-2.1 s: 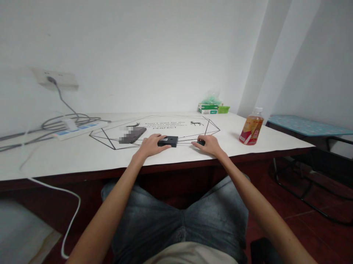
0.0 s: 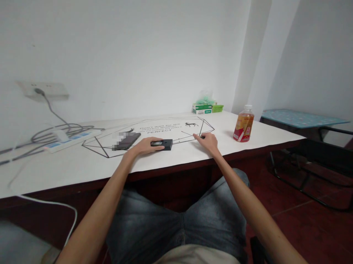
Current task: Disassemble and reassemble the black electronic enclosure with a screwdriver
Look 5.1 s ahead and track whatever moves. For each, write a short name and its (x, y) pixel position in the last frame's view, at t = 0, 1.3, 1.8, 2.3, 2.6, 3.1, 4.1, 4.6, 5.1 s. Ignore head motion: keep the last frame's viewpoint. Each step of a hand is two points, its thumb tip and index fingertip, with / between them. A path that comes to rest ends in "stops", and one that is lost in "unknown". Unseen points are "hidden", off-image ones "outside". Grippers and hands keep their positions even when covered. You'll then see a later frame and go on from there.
green and black screwdriver: (199, 136) (196, 141) (195, 141) (195, 141) (195, 141) (195, 141) (194, 142) stops
left hand: (164, 147)/(163, 140) (167, 137)/(166, 139) (161, 135)/(154, 142) (161, 136)/(154, 142) (161, 136)/(154, 142) (161, 136)/(155, 142) (164, 141)/(164, 140) stops
right hand: (194, 135)/(202, 144) (188, 141)/(197, 149) (189, 142)/(198, 149) (189, 142)/(197, 148) (188, 142)/(197, 148) (189, 142)/(196, 148) (189, 142)/(194, 142) (188, 147)/(194, 143) (188, 145)/(195, 145)

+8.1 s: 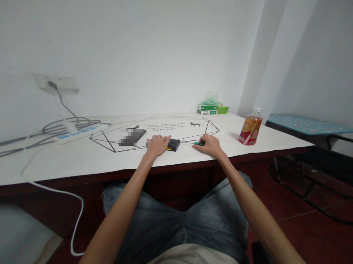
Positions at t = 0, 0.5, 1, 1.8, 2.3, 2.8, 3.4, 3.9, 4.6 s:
black electronic enclosure with yellow ports: (167, 144) (167, 144) (167, 144) (160, 143) (160, 143) (167, 144) stops
green and black screwdriver: (197, 143) (198, 142) (197, 143) (200, 141) (203, 138) (201, 139) (199, 143) (198, 144) (196, 146)
left hand: (168, 139)/(169, 138) (168, 139)/(169, 138) (168, 139)/(169, 138) (178, 140)/(179, 139) (181, 135)/(182, 137) (172, 136)/(170, 137) (172, 149)/(167, 139) stops
right hand: (194, 145)/(200, 145) (194, 143)/(200, 145) (193, 145)/(199, 143) (196, 142)/(201, 144) (199, 138)/(203, 143) (197, 138)/(202, 145) (193, 144)/(200, 150) (193, 145)/(200, 149) (191, 149)/(197, 146)

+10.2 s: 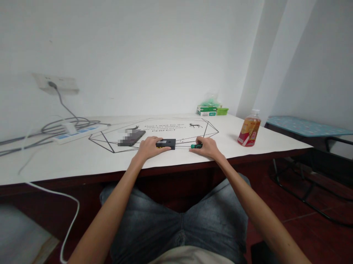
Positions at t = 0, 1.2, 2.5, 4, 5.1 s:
black electronic enclosure with yellow ports: (164, 144) (165, 143) (164, 143) (157, 145) (157, 145)
green and black screwdriver: (194, 146) (195, 145) (194, 146) (198, 143) (202, 140)
left hand: (170, 147)/(164, 140) (170, 147)/(164, 140) (169, 147)/(163, 140) (178, 143)/(178, 143) (183, 135)/(183, 135)
right hand: (190, 150)/(197, 146) (191, 147)/(197, 147) (190, 147)/(196, 147) (192, 142)/(198, 147) (196, 138)/(202, 145)

